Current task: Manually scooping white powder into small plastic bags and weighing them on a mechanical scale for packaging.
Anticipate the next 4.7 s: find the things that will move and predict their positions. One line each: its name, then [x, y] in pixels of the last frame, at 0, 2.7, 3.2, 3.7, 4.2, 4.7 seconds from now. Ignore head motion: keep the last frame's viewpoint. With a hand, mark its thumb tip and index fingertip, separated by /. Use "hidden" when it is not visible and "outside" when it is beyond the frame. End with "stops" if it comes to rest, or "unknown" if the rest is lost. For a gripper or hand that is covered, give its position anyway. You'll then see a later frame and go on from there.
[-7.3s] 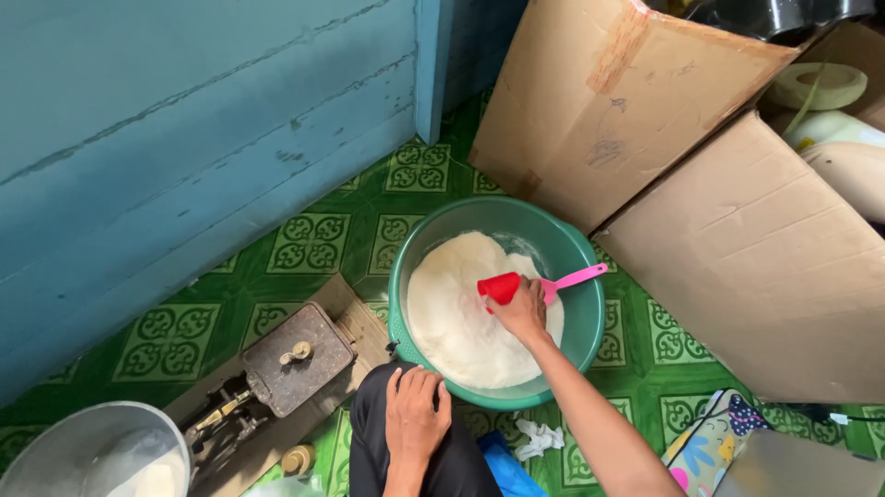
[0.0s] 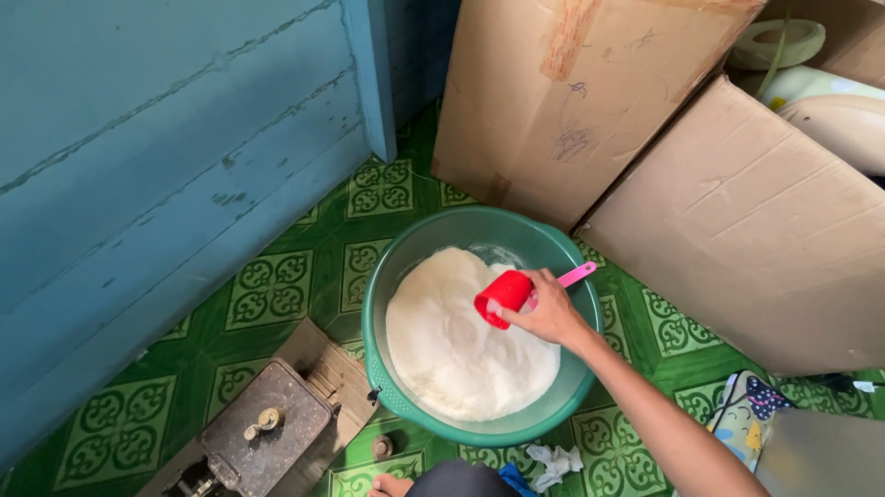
red plastic cup: [503, 297] [560, 310] [536, 297] [313, 375] outside outside
right hand: [498, 321]/[517, 281] [556, 318]/[570, 298] [533, 306]/[548, 282] [318, 373]/[338, 348] outside/[164, 453] outside/[121, 468]

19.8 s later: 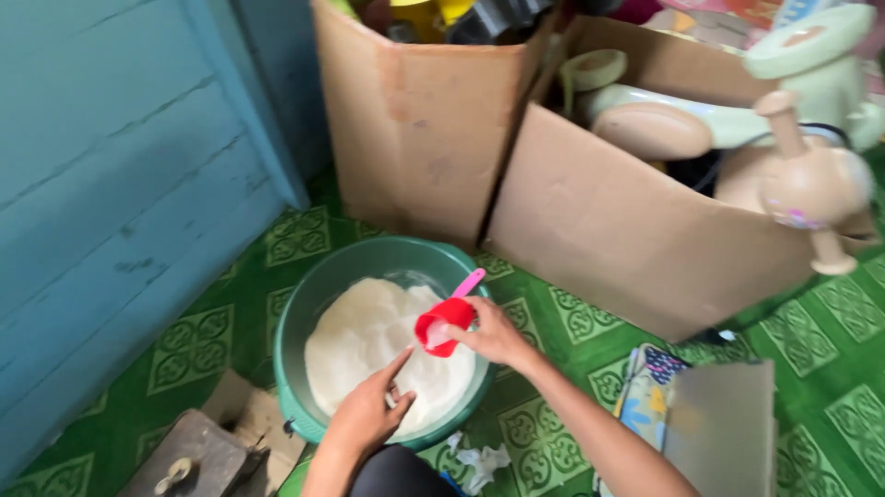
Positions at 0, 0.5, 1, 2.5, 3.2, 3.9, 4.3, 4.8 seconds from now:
red plastic cup: [444, 326] [442, 331] [438, 333] [427, 337] stops
left hand: [408, 400]/[411, 350] [409, 391]/[416, 341] [403, 386]/[407, 339] [370, 389]/[360, 393] [361, 387]/[350, 396] [362, 378]/[349, 395] [358, 396]/[360, 395] [346, 388]/[341, 349]
right hand: [449, 332]/[460, 305] [446, 342]/[457, 304] [444, 343]/[452, 307] [420, 349]/[437, 309] [431, 337]/[447, 310] [431, 341]/[441, 312] stops

